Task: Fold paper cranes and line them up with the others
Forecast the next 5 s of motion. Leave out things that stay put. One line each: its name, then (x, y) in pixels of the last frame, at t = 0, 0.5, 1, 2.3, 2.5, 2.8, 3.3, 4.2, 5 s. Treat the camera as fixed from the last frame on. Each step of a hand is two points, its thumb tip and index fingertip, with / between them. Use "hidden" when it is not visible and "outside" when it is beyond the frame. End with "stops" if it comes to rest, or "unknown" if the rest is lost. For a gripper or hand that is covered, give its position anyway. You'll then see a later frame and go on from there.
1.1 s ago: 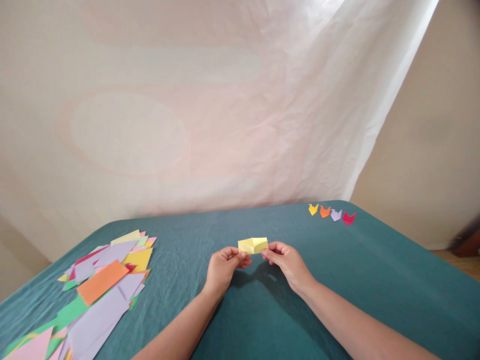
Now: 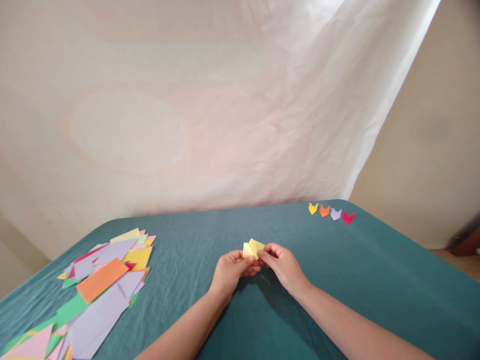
pale yellow folded paper: (253, 249) (252, 251) (250, 253) (255, 256) stops

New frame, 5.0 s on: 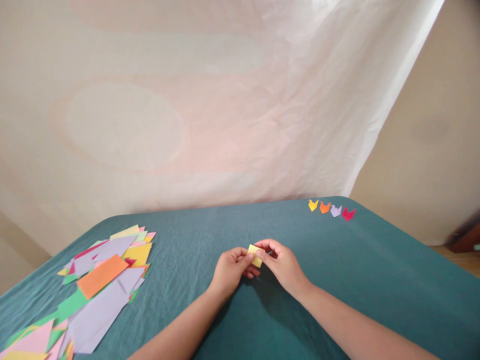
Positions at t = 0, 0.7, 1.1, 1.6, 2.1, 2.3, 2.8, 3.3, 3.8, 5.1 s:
pale yellow folded paper: (256, 255) (254, 252) (255, 252) (257, 254) (256, 261) (256, 261) (257, 265) (256, 264) (252, 257) (259, 252)
left hand: (257, 254)/(256, 259) (257, 253)/(257, 257) (258, 255)/(258, 257) (259, 257)/(260, 258) (257, 254)/(257, 258) (257, 255)/(258, 259) (257, 262)/(256, 270) (258, 264)/(255, 272) (253, 255)/(252, 259) (262, 261)/(256, 266)
right hand: (259, 250)/(256, 248) (262, 247)/(259, 252) (262, 247)/(261, 253) (262, 249)/(254, 246) (259, 253)/(251, 250) (259, 252)/(257, 255) (259, 256)/(258, 261) (258, 255)/(258, 261) (257, 255)/(259, 259) (263, 245)/(261, 249)

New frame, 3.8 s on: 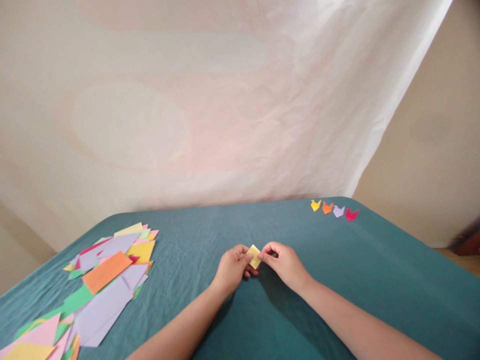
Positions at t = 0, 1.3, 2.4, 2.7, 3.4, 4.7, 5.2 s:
pale yellow folded paper: (255, 256) (262, 251) (257, 246) (250, 243) (256, 245) (251, 247) (253, 250)
left hand: (256, 253)/(254, 257) (264, 260)/(259, 265) (260, 256)/(254, 262) (254, 254)/(249, 260) (254, 249)/(255, 253) (254, 248)/(254, 253) (257, 252)/(257, 255)
right hand: (260, 254)/(262, 258) (265, 244)/(263, 247) (260, 253)/(262, 257) (269, 241)/(266, 244) (264, 248)/(260, 252) (261, 251)/(255, 248) (261, 250)/(256, 249)

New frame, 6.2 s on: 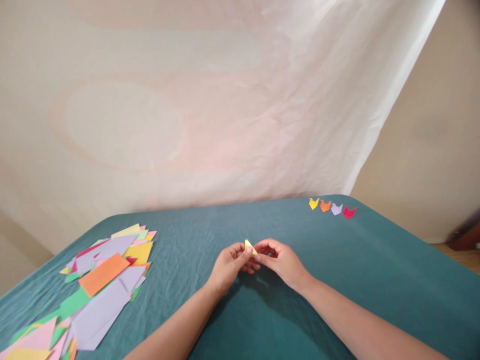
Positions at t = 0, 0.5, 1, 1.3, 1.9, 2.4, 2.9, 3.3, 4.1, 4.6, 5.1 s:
pale yellow folded paper: (251, 248) (251, 250) (252, 251) (254, 251) (257, 255) (256, 257) (257, 255) (256, 256) (257, 253) (255, 250) (260, 261)
left hand: (253, 248)/(256, 255) (252, 249)/(255, 255) (253, 250)/(255, 255) (256, 254)/(258, 254) (257, 254)/(259, 259) (258, 257)/(261, 258) (261, 260)/(261, 258) (256, 252)/(257, 259) (259, 256)/(258, 261) (250, 248)/(250, 255) (256, 255)/(256, 265)

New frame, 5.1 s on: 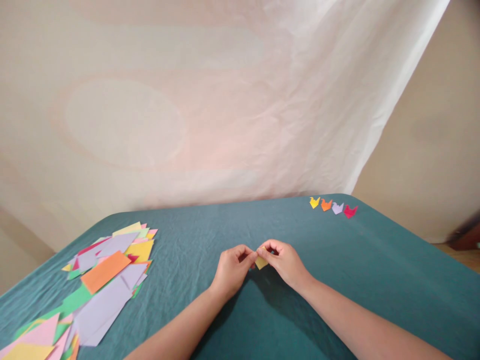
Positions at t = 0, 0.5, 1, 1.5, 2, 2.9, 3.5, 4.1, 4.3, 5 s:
pale yellow folded paper: (260, 260) (257, 254) (255, 248) (253, 254) (255, 252) (252, 257) (252, 260) (255, 255) (252, 263) (254, 257)
left hand: (256, 254)/(257, 264) (252, 250)/(253, 257) (252, 249)/(249, 255) (253, 253)/(253, 253) (255, 253)/(250, 263) (257, 252)/(254, 252) (258, 263)/(254, 264) (254, 251)/(248, 257) (257, 251)/(255, 257) (243, 239)/(243, 248)
right hand: (259, 250)/(259, 256) (258, 254)/(258, 258) (264, 246)/(262, 250) (260, 251)/(261, 255) (260, 250)/(260, 255) (255, 258)/(261, 266) (258, 253)/(260, 260) (260, 249)/(261, 256) (258, 254)/(260, 261) (261, 250)/(263, 257)

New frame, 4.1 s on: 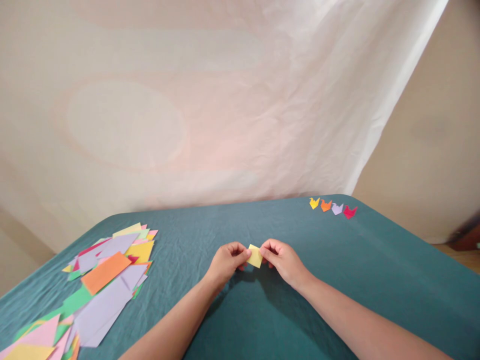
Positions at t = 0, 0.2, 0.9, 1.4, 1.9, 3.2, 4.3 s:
pale yellow folded paper: (255, 256) (252, 264) (255, 257) (255, 259) (259, 255) (257, 264) (255, 267)
left hand: (254, 252)/(248, 257) (257, 251)/(256, 258) (244, 240)/(243, 248) (257, 257)/(249, 266) (248, 246)/(248, 254) (260, 263)/(256, 267) (255, 257)/(252, 262)
right hand: (260, 250)/(261, 257) (258, 254)/(261, 261) (261, 250)/(263, 257) (260, 251)/(263, 259) (264, 248)/(267, 254) (260, 254)/(261, 262) (252, 267)/(259, 276)

